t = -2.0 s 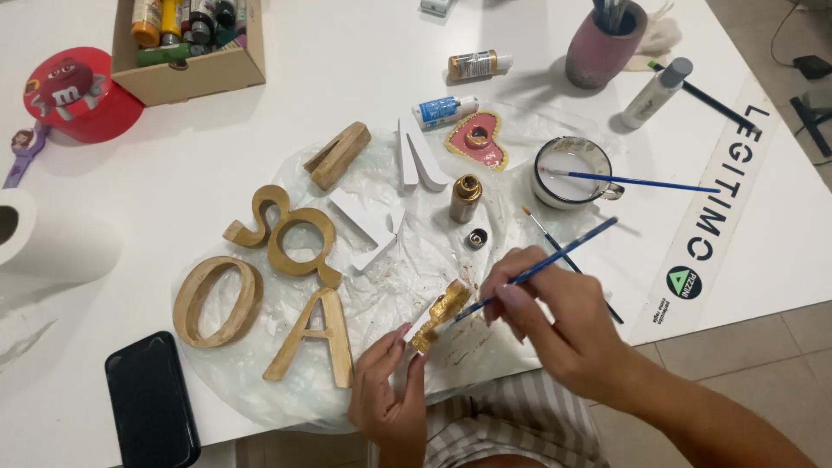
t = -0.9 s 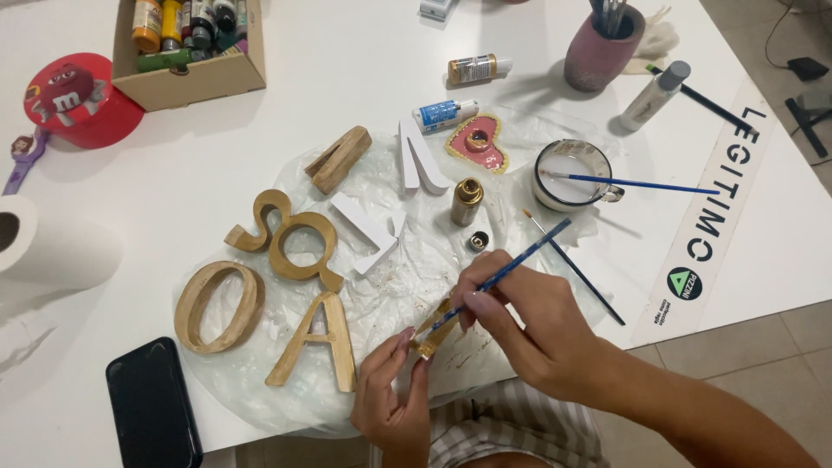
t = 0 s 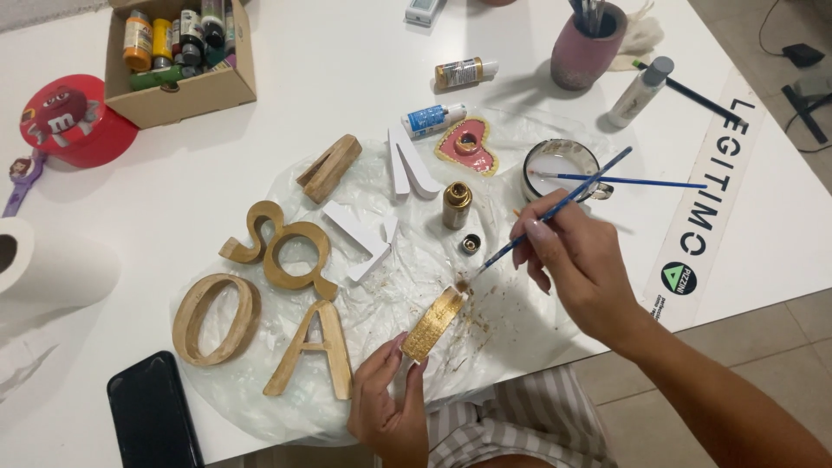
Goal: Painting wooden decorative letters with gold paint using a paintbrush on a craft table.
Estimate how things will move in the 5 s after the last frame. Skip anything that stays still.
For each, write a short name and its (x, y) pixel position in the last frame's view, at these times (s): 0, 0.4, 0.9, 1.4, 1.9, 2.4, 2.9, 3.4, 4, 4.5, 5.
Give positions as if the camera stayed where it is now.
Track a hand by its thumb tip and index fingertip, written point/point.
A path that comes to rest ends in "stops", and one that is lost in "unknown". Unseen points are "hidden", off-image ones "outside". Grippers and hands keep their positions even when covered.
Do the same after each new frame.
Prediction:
blue paint-flecked paintbrush: (545, 217) (515, 229) (534, 209) (539, 226) (530, 235) (548, 228) (563, 239) (556, 235) (513, 265) (593, 262) (572, 369)
white and gold letter R: (433, 325) (429, 329) (430, 326) (425, 324) (418, 326) (417, 325) (418, 328) (416, 327) (415, 328) (425, 327) (411, 356)
left hand: (424, 357)/(398, 353) (422, 356)/(397, 354) (420, 354)/(400, 357) (417, 356)/(398, 354) (411, 356)/(387, 355) (410, 359)/(388, 355) (412, 358)/(389, 356) (411, 360)/(386, 358) (415, 358)/(389, 357) (416, 362)/(382, 355) (391, 376)/(362, 341)
right hand: (535, 223)/(516, 238) (505, 237)/(488, 252) (530, 209)/(513, 225) (543, 215)/(527, 233) (534, 224)/(519, 243) (551, 220)/(532, 238) (555, 246)/(531, 260) (552, 238)/(529, 254) (510, 273)/(483, 287) (580, 269)/(578, 261) (566, 366)/(566, 363)

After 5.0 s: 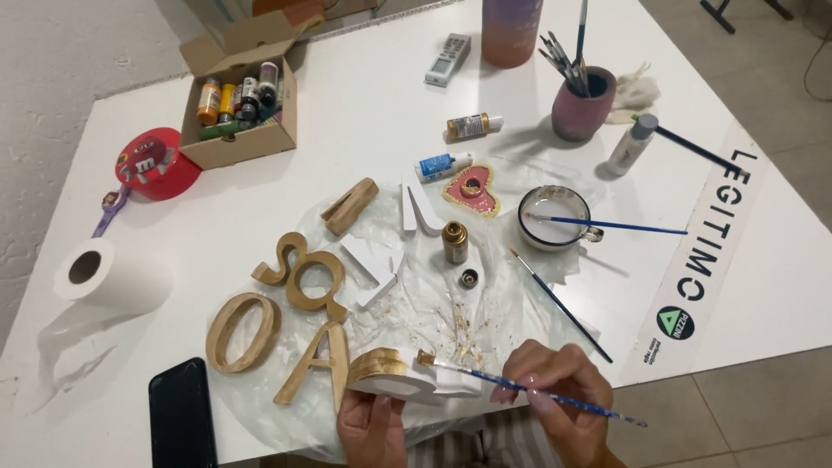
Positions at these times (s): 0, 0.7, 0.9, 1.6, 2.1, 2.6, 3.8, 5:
blue paint-flecked paintbrush: (532, 390) (537, 384) (500, 395) (477, 353) (495, 343) (497, 347) (542, 397) (559, 408)
white and gold letter R: (410, 378) (414, 377) (419, 385) (424, 404) (422, 408) (420, 406) (434, 402) (438, 399)
left hand: (387, 396)/(365, 361) (391, 389)/(381, 357) (396, 392)/(398, 364) (406, 401)/(417, 369) (405, 405)/(416, 370) (402, 407)/(415, 369) (408, 403)/(412, 370) (414, 411)/(401, 377)
right hand: (527, 387)/(526, 384) (535, 382)/(532, 380) (505, 394)/(502, 392) (486, 338)/(479, 352) (505, 324)/(497, 343) (505, 328)/(496, 346) (474, 406)/(478, 396) (506, 399)/(467, 397)

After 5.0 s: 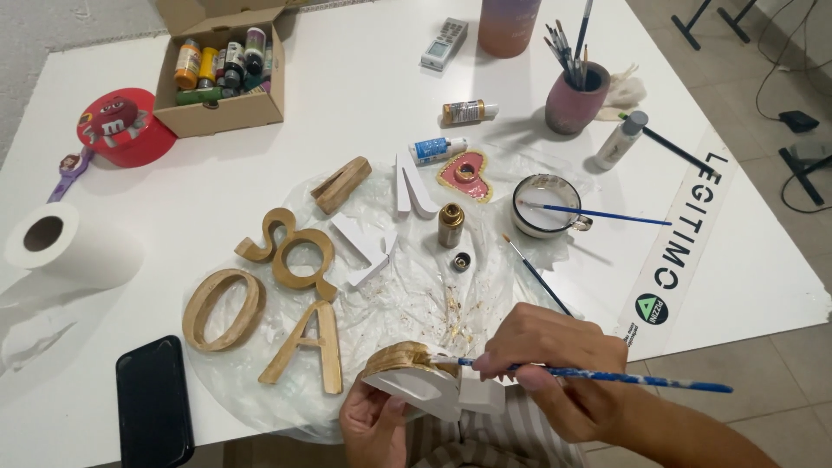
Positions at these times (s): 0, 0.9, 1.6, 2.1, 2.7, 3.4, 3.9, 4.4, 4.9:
blue paint-flecked paintbrush: (572, 373) (609, 388) (595, 352) (569, 347) (611, 380) (620, 405) (613, 402) (522, 309) (567, 311)
white and gold letter R: (426, 382) (421, 382) (424, 388) (428, 388) (417, 384) (412, 383) stops
left hand: (403, 394)/(389, 362) (394, 394)/(387, 367) (399, 396)/(386, 364) (401, 405)/(369, 368) (390, 398)/(372, 364) stops
right hand: (524, 364)/(480, 366) (562, 375)/(514, 379) (553, 345)/(507, 355) (523, 339)/(485, 361) (578, 371)/(526, 376) (590, 392)/(539, 390) (581, 393)/(526, 391) (503, 334)/(483, 356) (536, 328)/(502, 347)

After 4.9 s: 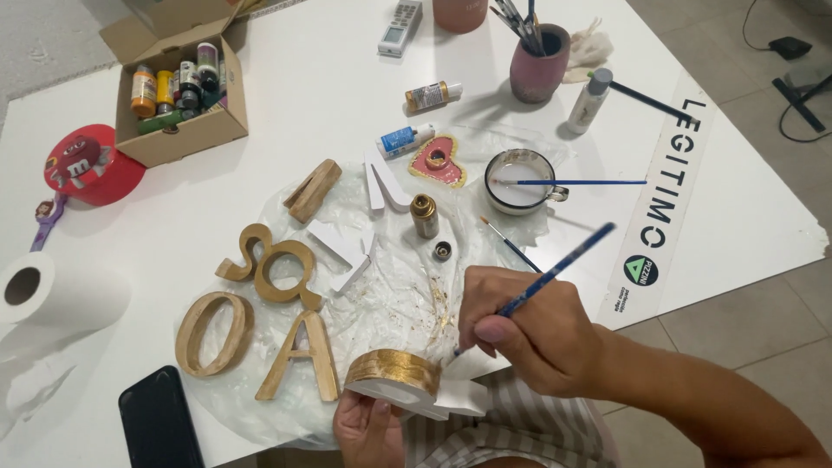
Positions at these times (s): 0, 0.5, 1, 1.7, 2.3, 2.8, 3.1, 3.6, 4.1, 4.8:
blue paint-flecked paintbrush: (523, 298) (515, 309) (539, 369) (516, 298) (506, 349) (505, 345) (473, 334) (471, 322) (475, 322) (539, 393)
white and gold letter R: (412, 385) (406, 384) (396, 377) (400, 380) (429, 390) (426, 388) (431, 395) (432, 398) (437, 390) (442, 383)
left hand: (386, 401)/(367, 364) (381, 397)/(360, 360) (376, 393)/(362, 358) (377, 389)/(377, 354) (402, 392)/(408, 352) (401, 393)/(407, 355) (408, 389)/(423, 370) (410, 395)/(427, 363) (411, 393)/(423, 362) (412, 390)/(418, 357)
right hand: (488, 321)/(466, 342) (476, 333)/(454, 353) (492, 377)/(467, 390) (504, 299)/(483, 331) (510, 343)/(491, 359) (520, 330)/(499, 347) (490, 307)/(478, 338) (480, 298)/(473, 324) (480, 299)/(470, 325) (478, 409)/(476, 397)

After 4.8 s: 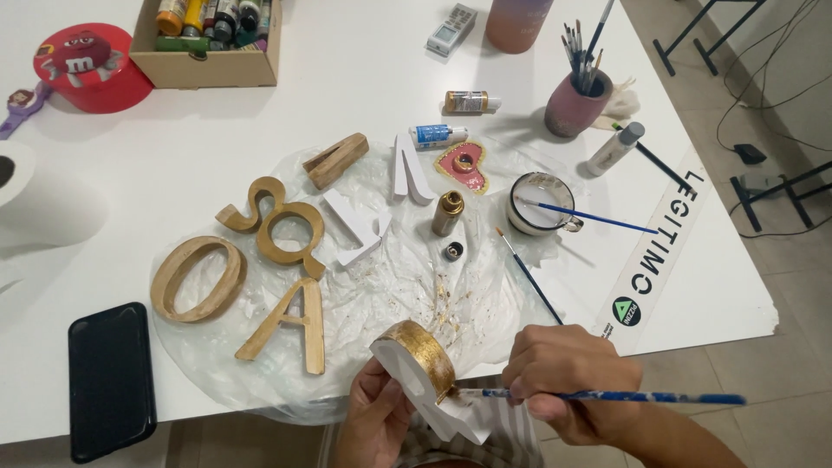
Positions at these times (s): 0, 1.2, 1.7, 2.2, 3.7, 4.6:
blue paint-flecked paintbrush: (591, 395) (584, 425) (595, 392) (567, 369) (579, 343) (573, 419)
white and gold letter R: (426, 380) (424, 376) (420, 376) (421, 378) (418, 347) (416, 344)
left hand: (398, 380)/(405, 350) (399, 381)/(406, 358) (397, 380)/(404, 356) (395, 383)/(400, 359) (399, 383)/(387, 372) (390, 371)/(392, 370)
right hand: (533, 401)/(515, 391) (519, 420)/(507, 413) (536, 399)/(515, 395) (516, 372)/(504, 378) (534, 348)/(511, 350) (509, 412)/(490, 417)

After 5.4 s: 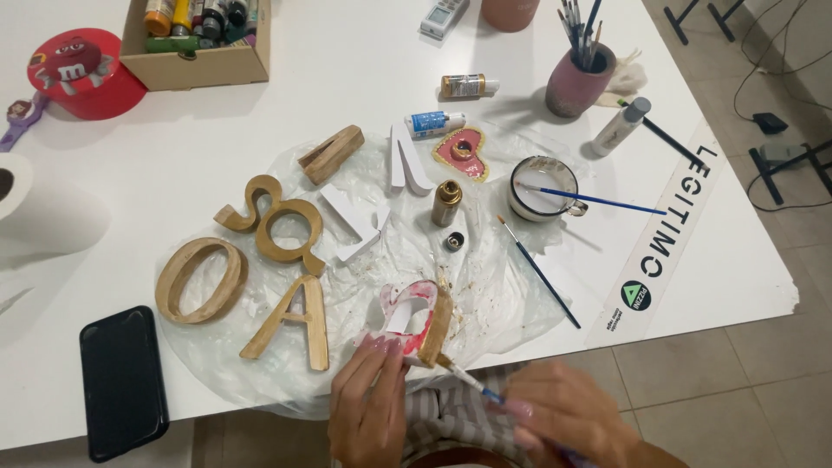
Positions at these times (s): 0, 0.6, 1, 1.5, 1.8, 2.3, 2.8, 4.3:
blue paint-flecked paintbrush: (520, 416) (486, 413) (490, 412) (603, 402) (563, 351) (565, 325) (556, 331) (581, 294)
white and gold letter R: (413, 322) (407, 314) (409, 315) (407, 316) (418, 326) (422, 330) (429, 335) (409, 357)
left hand: (406, 355)/(398, 347) (406, 348)/(399, 342) (410, 349)/(399, 344) (402, 353)/(393, 345) (398, 359)/(394, 350) (409, 363)/(397, 356) (402, 365)/(402, 361) (397, 370)/(375, 363)
right hand: (516, 429)/(514, 409) (480, 429)/(484, 407) (484, 425)/(489, 406) (548, 388)/(532, 384) (520, 359)/(496, 355) (529, 330)/(506, 336) (516, 343)/(490, 349) (552, 306)/(524, 316)

